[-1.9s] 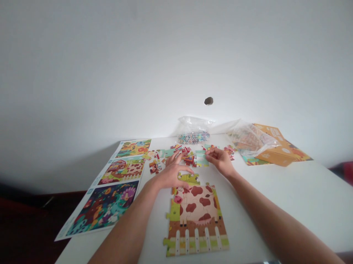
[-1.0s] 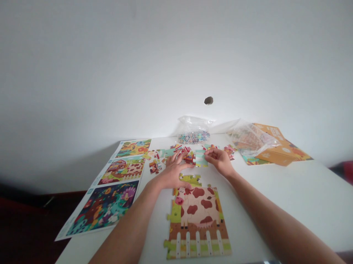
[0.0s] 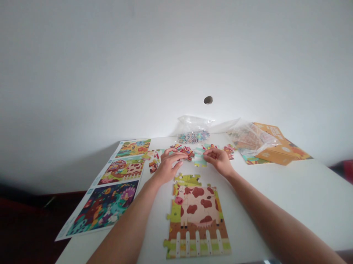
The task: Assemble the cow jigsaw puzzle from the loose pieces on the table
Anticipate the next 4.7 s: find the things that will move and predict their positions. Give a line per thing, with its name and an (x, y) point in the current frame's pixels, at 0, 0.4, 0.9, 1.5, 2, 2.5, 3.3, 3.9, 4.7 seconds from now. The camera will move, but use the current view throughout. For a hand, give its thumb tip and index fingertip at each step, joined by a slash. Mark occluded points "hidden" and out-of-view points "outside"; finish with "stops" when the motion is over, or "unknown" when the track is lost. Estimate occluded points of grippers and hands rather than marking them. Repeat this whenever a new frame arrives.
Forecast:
light blue puzzle piece with green edge: (200, 157) (194, 162) (183, 156) (180, 155) (182, 166) (183, 167) (183, 170) stops
left hand: (182, 161)/(188, 158) (187, 161)/(191, 154) (177, 154)/(179, 150) (174, 153)/(177, 150) (177, 160)/(179, 160) (180, 163)/(180, 165) (180, 170)/(180, 166) (179, 172)/(180, 166) (180, 175)/(181, 165)
right hand: (204, 156)/(204, 155) (199, 160)/(199, 159) (196, 179)/(193, 168) (196, 185)/(192, 175) (197, 184)/(190, 172) (200, 184)/(188, 174) (200, 185)/(186, 177) (201, 184)/(186, 166) (191, 187)/(188, 168)

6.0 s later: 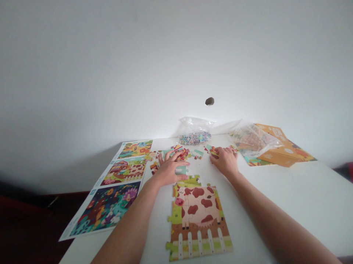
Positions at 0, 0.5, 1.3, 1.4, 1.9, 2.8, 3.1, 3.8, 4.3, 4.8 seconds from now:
teal and brown puzzle piece: hidden (219, 148) (216, 159) (214, 159) (215, 158) hidden hidden hidden hidden hidden
yellow-green puzzle piece: hidden hidden hidden hidden hidden (218, 152) (218, 151) (222, 142) hidden hidden
right hand: (212, 156)/(214, 152) (225, 151)/(224, 146) (216, 163)/(219, 161) (214, 162)/(214, 161) (217, 159)/(219, 158) (204, 166)/(203, 158) (208, 164)/(212, 161) (224, 147)/(227, 143) (217, 152)/(218, 147) (210, 154)/(212, 148)

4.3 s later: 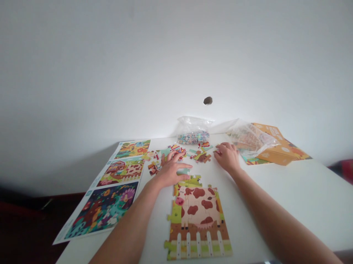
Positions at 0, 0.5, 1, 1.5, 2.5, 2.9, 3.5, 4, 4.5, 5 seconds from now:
left hand: (189, 178)/(192, 169) (190, 178)/(192, 168) (189, 178)/(192, 169) (189, 178)/(191, 169) (180, 163)/(181, 161) (176, 161)/(176, 156) (175, 160)/(175, 155) stops
right hand: (215, 151)/(216, 147) (208, 153)/(210, 147) (218, 147)/(221, 141) (220, 151)/(219, 146) (205, 160)/(203, 158) stops

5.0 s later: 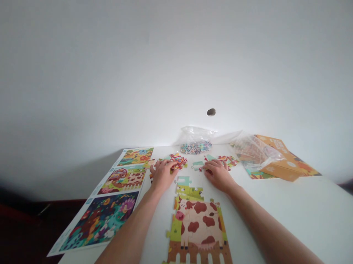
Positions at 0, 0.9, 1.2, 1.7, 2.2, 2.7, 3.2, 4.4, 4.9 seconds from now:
red barn puzzle piece: (176, 166) (176, 167) (177, 166) (178, 167) (195, 167) (209, 160) stops
left hand: (176, 169)/(177, 163) (179, 169)/(178, 159) (181, 171)/(180, 161) (180, 169)/(180, 160) (192, 176)/(191, 158) (175, 166)/(170, 157) (170, 167)/(166, 160) (172, 166)/(171, 158) (175, 166)/(172, 157)
right hand: (206, 171)/(203, 169) (206, 171)/(203, 170) (207, 171)/(203, 170) (207, 171)/(203, 170) (200, 168)/(198, 162) (214, 162)/(212, 157) (216, 162)/(218, 156) (213, 165)/(211, 161) (212, 165)/(210, 162)

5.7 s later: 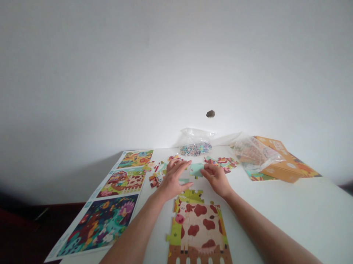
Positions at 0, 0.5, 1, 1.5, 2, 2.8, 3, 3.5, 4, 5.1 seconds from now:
mint sky puzzle piece: (197, 170) (200, 167) (195, 170) (193, 168) (193, 168) (197, 164) (199, 161) (199, 162) (198, 164) (194, 168)
left hand: (190, 182)/(191, 161) (188, 180)/(191, 161) (189, 176)/(192, 164) (187, 174)/(188, 162) (188, 174)/(188, 163) (184, 173)/(185, 157) (186, 181)/(189, 164) (187, 184)/(192, 177) (186, 185)/(191, 175) (185, 183)/(188, 168)
right hand: (201, 170)/(201, 173) (205, 165)/(204, 169) (200, 170)/(198, 174) (208, 168)/(204, 161) (201, 178)/(198, 161) (202, 172)/(202, 160) (204, 169)/(205, 157) (204, 171)/(205, 159) (203, 173)/(203, 160) (202, 176)/(201, 164)

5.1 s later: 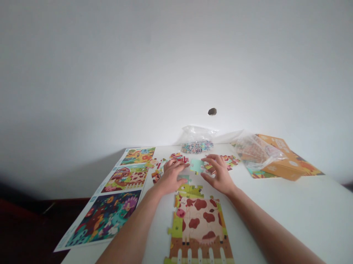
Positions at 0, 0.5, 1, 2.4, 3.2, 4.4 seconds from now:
mint sky puzzle piece: (196, 165) (194, 167) (194, 168) (195, 179) stops
left hand: (186, 180)/(190, 165) (189, 174)/(190, 161) (189, 173)/(189, 162) (183, 182)/(190, 182) (183, 181)/(189, 184) (190, 183)/(188, 187)
right hand: (203, 173)/(202, 162) (202, 176)/(200, 163) (201, 175)/(199, 163) (202, 186)/(199, 174) (202, 187)/(199, 174) (209, 187)/(197, 178)

